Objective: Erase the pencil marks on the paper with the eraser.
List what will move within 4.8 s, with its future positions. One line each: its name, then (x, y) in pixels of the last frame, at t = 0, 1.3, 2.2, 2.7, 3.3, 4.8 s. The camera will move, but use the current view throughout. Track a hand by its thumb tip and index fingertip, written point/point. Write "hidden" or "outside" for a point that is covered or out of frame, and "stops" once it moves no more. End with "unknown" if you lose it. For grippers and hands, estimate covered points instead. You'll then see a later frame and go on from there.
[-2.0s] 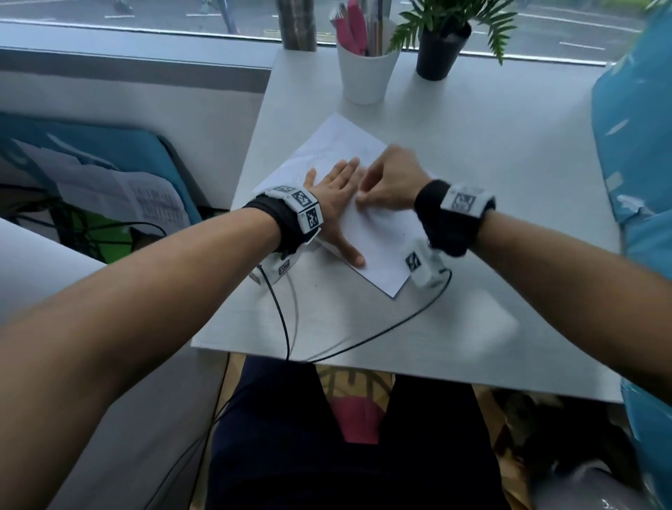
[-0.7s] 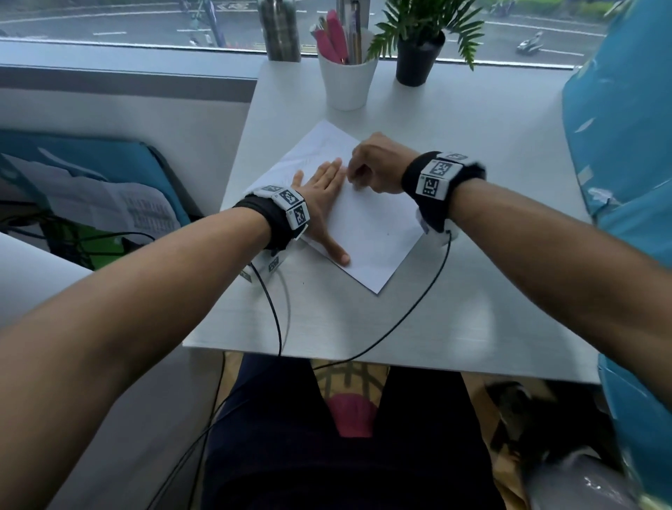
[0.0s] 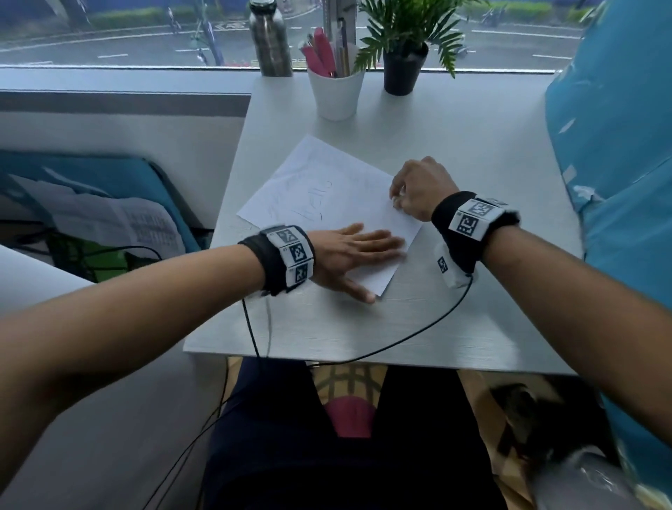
white sheet of paper: (336, 210) (347, 202) (333, 211) stops
small white eraser: (396, 203) (386, 220) (388, 205) hidden hidden hidden
left hand: (375, 297)/(403, 249) (351, 236)/(343, 189) (348, 257)/(373, 192) (341, 269)/(375, 191) (342, 271)/(374, 190) (345, 269)/(366, 181)
right hand: (400, 199)/(390, 200) (394, 213)/(389, 216) (388, 198)/(388, 197) (382, 208)/(384, 206) (371, 235)/(371, 237) (385, 187)/(386, 186)

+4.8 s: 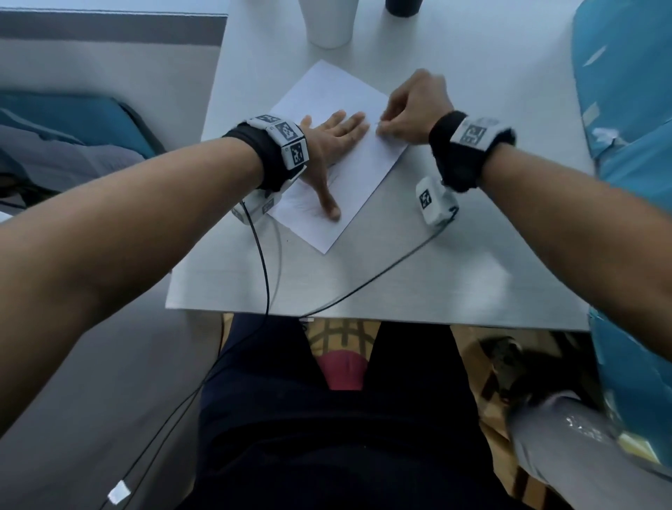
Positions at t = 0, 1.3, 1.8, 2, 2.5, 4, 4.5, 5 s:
small white eraser: hidden hidden hidden hidden hidden (348, 178) (380, 158) (379, 157)
left hand: (337, 222)/(362, 122) (333, 227)/(364, 125) (328, 241)/(358, 154) (329, 245)/(358, 154) (327, 244)/(357, 156) (327, 253)/(354, 145) (322, 204)/(322, 141) (329, 223)/(341, 184)
right hand: (383, 128)/(384, 127) (388, 143)/(389, 140) (379, 153)/(379, 157) (353, 202)/(354, 203) (364, 174)/(362, 180) (350, 176)/(351, 174) (380, 151)/(376, 150) (382, 154)/(373, 149)

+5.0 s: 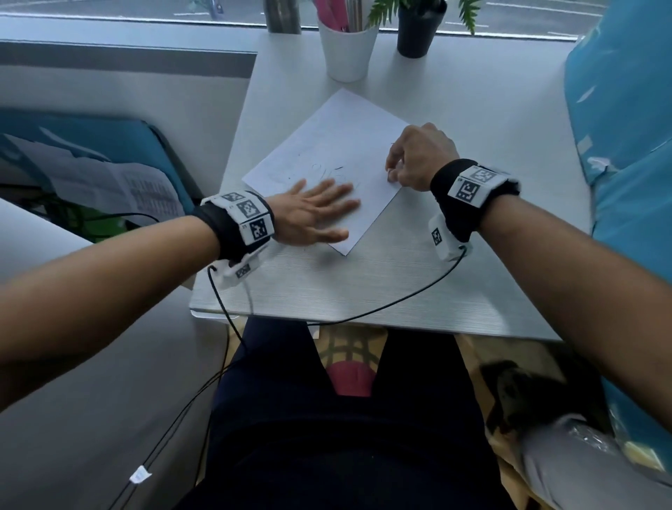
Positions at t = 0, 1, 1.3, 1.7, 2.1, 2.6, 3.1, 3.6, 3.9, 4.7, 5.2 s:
small white eraser: (392, 177) hidden hidden hidden hidden hidden hidden (377, 173) (379, 174) hidden hidden
left hand: (345, 233)/(356, 199) (346, 234)/(355, 158) (346, 236)/(355, 158) (347, 236)/(355, 159) (347, 236)/(355, 159) (347, 236)/(352, 158) (347, 238)/(352, 157) (349, 203)/(342, 155) (366, 235)/(383, 204) (344, 229)/(341, 153) (353, 231)/(342, 152)
right hand: (395, 174)/(386, 169) (362, 170)/(362, 173) (363, 171)/(362, 173) (348, 199)/(348, 202) (360, 172)/(363, 172) (354, 173)/(355, 174) (350, 183)/(353, 182) (377, 171)/(376, 168) (379, 171)/(375, 165) (351, 176)/(353, 183) (348, 180)/(351, 182)

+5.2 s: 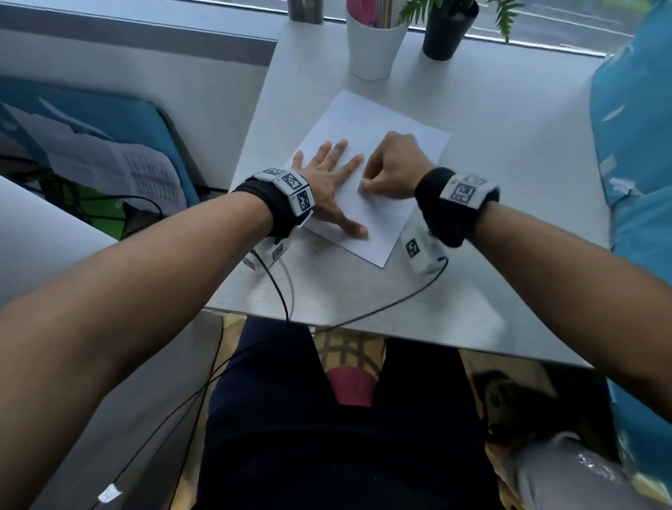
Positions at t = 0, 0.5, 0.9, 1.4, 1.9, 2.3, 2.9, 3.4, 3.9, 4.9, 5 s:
small white eraser: hidden hidden hidden hidden hidden (354, 185) (359, 196) (349, 185) (360, 214) hidden hidden
left hand: (368, 236)/(360, 153) (368, 236)/(359, 153) (369, 236)/(357, 151) (369, 234)/(357, 150) (350, 228)/(355, 168) (348, 239)/(346, 153) stops
right hand: (367, 182)/(369, 185) (361, 175)/(365, 177) (351, 180)/(356, 181) (373, 188)/(377, 187) (397, 183)/(394, 186) (361, 182)/(356, 182) (372, 191)/(364, 193) (362, 179)/(356, 184) (370, 211)/(366, 211) (348, 185)/(352, 187) (345, 192)/(349, 193)

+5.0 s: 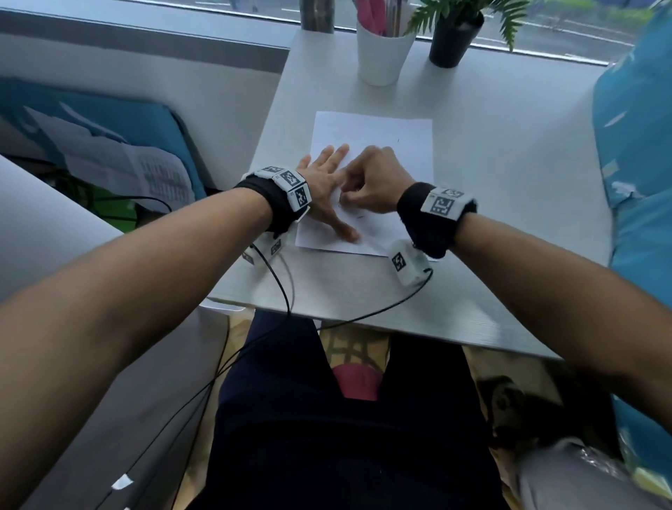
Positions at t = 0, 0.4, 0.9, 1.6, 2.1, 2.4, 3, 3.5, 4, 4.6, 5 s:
white sheet of paper: (370, 183) (370, 183) (370, 183) (370, 183) (370, 183) (370, 183) (370, 183) (382, 171) (372, 180) stops
small white eraser: hidden hidden (395, 177) (405, 190) (406, 190) (406, 192) (413, 184) hidden hidden hidden hidden
left hand: (356, 240)/(358, 157) (356, 241)/(359, 157) (354, 237)/(359, 161) (392, 265)/(408, 227) (370, 243)/(369, 197) (357, 196)/(341, 147) (343, 207)/(343, 153) (400, 236)/(419, 199) (388, 245)/(423, 181) (387, 251)/(423, 176) (387, 251)/(425, 178)
right hand: (354, 191)/(357, 192) (357, 190)/(357, 192) (396, 176)/(399, 171) (406, 187)/(407, 185) (410, 185)/(410, 185) (411, 182)/(409, 185) (419, 182)/(415, 182) (429, 210)/(426, 203) (439, 192)/(439, 188) (423, 202)/(420, 204) (432, 193)/(431, 192)

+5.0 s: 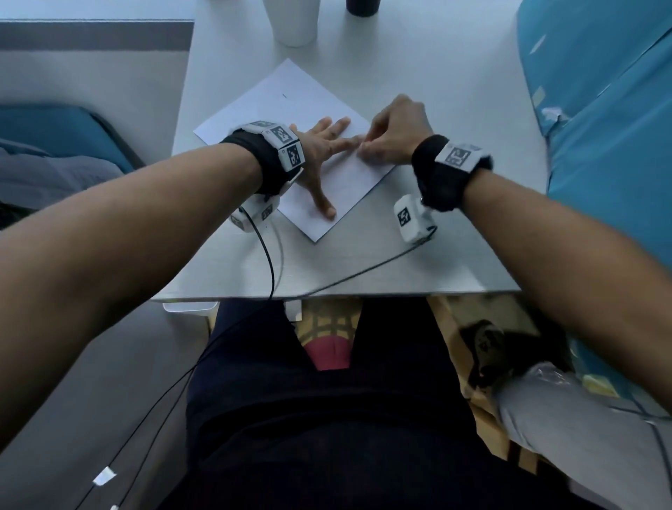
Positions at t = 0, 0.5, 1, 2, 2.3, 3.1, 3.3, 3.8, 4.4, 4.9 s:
left hand: (330, 219)/(357, 137) (330, 220)/(357, 138) (330, 220)/(362, 140) (333, 220)/(361, 139) (333, 219)/(366, 136) (342, 217)/(356, 154) (341, 231)/(344, 158) (336, 242)/(344, 156) stops
right hand: (364, 151)/(364, 150) (358, 165)/(356, 164) (357, 171)/(357, 172) (361, 170)/(359, 173) (368, 165)/(368, 162) (362, 170)/(357, 173) (356, 169)/(346, 168) (345, 188)/(344, 190) (354, 177)/(354, 180) (338, 197)/(336, 202)

